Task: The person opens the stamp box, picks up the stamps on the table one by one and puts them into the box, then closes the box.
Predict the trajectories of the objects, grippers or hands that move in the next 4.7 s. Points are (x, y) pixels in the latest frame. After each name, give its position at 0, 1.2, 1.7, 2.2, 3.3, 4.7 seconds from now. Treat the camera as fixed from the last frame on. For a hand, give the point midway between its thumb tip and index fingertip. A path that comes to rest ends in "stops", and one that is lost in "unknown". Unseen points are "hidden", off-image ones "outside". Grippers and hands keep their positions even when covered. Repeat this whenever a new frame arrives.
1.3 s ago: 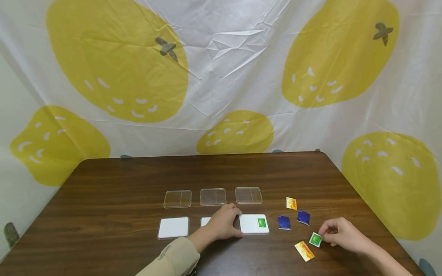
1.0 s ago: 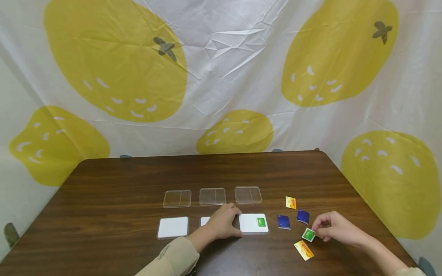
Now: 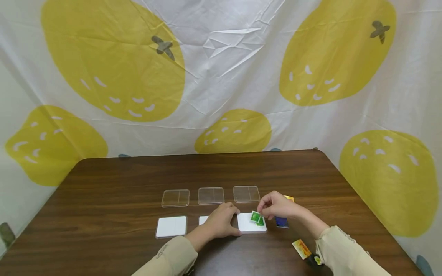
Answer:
green stamp: (256, 217) (246, 221) stops
right hand: (261, 210) (250, 212) (250, 212) (250, 210) (256, 207) (281, 199)

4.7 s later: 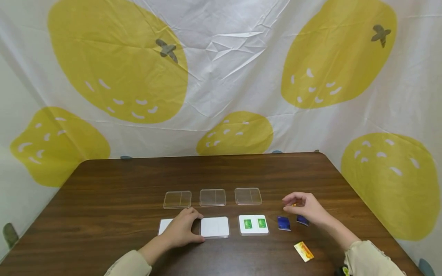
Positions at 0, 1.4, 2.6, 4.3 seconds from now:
right hand: (283, 201) (292, 197) stops

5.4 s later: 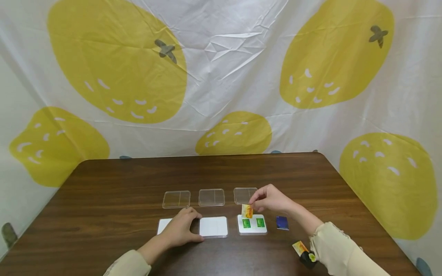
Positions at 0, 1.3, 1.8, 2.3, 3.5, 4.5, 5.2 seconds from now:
yellow and orange stamp: (247, 211) (221, 226) stops
right hand: (252, 202) (225, 214) (226, 214) (226, 213) (283, 225) (297, 241) (298, 240)

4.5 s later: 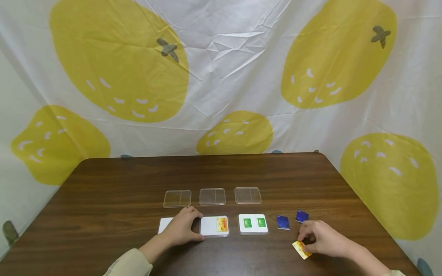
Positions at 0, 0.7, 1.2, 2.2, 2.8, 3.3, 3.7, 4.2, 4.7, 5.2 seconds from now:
yellow and orange stamp: (302, 249) (302, 250) (302, 249) (300, 246) (299, 245) (299, 245) (293, 244) (271, 238) (241, 230) (215, 226)
right hand: (298, 240) (299, 240) (299, 239) (296, 240) (296, 237) (295, 233) (294, 231) (275, 225) (246, 218) (221, 214)

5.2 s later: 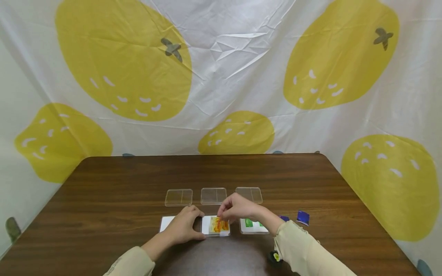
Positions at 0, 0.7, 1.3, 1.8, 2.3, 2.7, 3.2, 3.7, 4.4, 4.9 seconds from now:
left hand: (209, 221) (209, 221) (209, 221) (208, 221) (184, 216) (168, 220) stops
right hand: (222, 213) (217, 213) (217, 213) (217, 212) (242, 209) (265, 209) (282, 209) (287, 214) stops

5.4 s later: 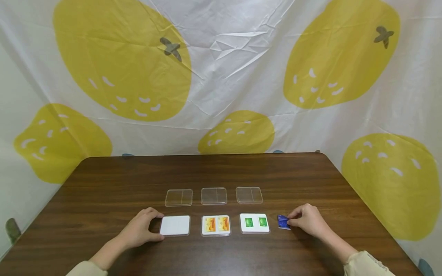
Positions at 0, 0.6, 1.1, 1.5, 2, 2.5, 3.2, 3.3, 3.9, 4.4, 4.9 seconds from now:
dark blue stamp: (284, 222) (282, 222) (283, 221) (283, 221) (283, 220) (283, 218) (281, 216) (281, 216) (280, 216) (278, 212) (261, 206)
right hand: (286, 216) (286, 213) (283, 213) (283, 214) (284, 214) (284, 212) (282, 208) (282, 208) (283, 206) (283, 202) (266, 197)

